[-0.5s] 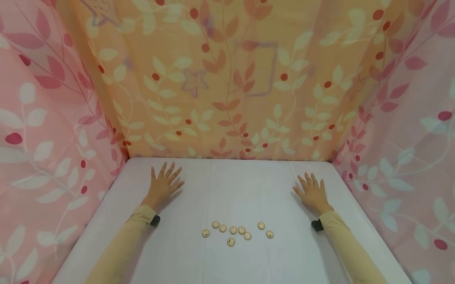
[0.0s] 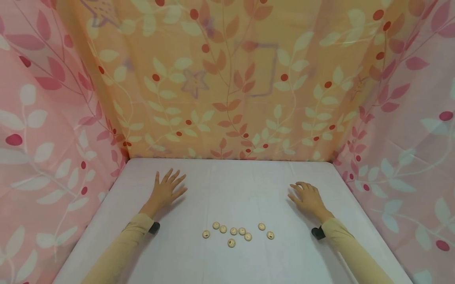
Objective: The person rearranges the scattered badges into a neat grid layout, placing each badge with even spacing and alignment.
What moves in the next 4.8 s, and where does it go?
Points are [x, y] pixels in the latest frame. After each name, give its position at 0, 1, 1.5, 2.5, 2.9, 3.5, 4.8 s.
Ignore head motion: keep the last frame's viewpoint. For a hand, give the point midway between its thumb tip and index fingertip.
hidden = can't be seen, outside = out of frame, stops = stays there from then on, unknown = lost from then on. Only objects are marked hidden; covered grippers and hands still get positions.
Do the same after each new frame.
round cream badge with dark mark: [206, 234] [206, 234] [206, 234] [206, 234] [207, 234] [207, 231] [205, 203]
left hand: [184, 184] [194, 208] [199, 222] [205, 237] [206, 237] [206, 234] [204, 206]
right hand: [290, 191] [276, 217] [274, 230] [271, 239] stops

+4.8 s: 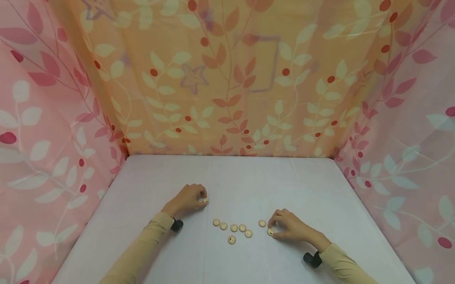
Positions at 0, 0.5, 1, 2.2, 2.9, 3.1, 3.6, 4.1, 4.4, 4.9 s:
round cream badge with dark mark: [205, 200] [207, 193] [207, 186] stops
left hand: [204, 203] [205, 195] [206, 189] [208, 185] [207, 188] [207, 191] [208, 199] [211, 209] [213, 215] [215, 222]

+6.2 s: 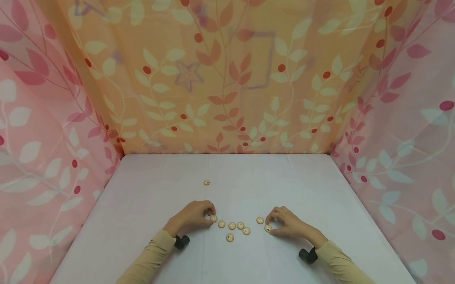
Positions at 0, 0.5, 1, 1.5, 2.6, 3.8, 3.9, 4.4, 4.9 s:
round cream badge: [213, 219] [207, 212] [199, 204] [195, 196] [194, 184] stops
left hand: [211, 221] [205, 214] [197, 206] [194, 198] [192, 186] stops

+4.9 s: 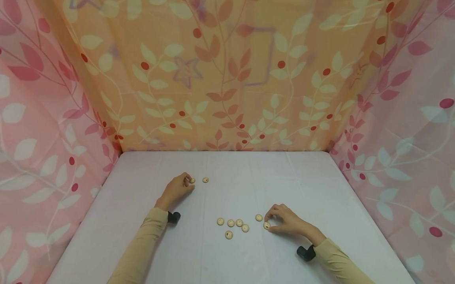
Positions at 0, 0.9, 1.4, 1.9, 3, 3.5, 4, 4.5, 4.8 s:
round cream badge: [220, 222] [220, 222] [220, 222] [220, 222] [220, 222] [220, 220] [217, 216] [213, 212] [207, 211]
left hand: [191, 184] [204, 196] [215, 206] [220, 220] [219, 224] [219, 223] [216, 219] [212, 215] [207, 213]

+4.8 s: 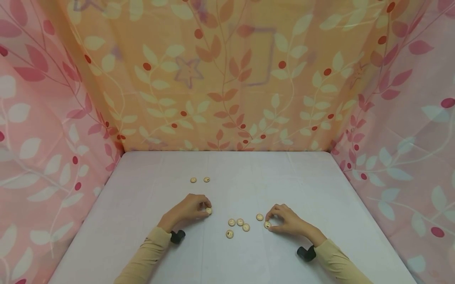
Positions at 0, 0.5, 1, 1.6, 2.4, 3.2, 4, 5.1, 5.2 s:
round cream badge: [208, 211] [201, 205] [193, 198] [186, 190] [180, 183] stops
left hand: [208, 213] [200, 207] [192, 199] [185, 191] [179, 184] [177, 182] [179, 182] [194, 189] [196, 190]

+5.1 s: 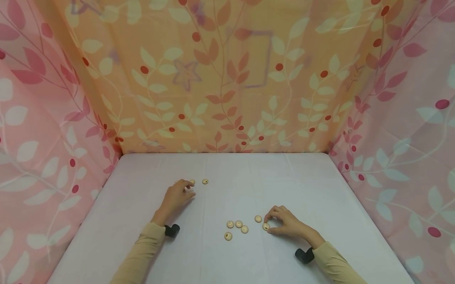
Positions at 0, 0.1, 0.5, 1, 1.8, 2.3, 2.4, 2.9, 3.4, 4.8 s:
round cream badge: [230, 224] [230, 224] [230, 224] [230, 224] [230, 224] [230, 224] [230, 224] [230, 224] [231, 224] [215, 208]
left hand: [192, 191] [194, 192] [201, 197] [211, 205] [228, 219] [230, 223] [230, 224] [231, 225] [230, 227] [214, 210]

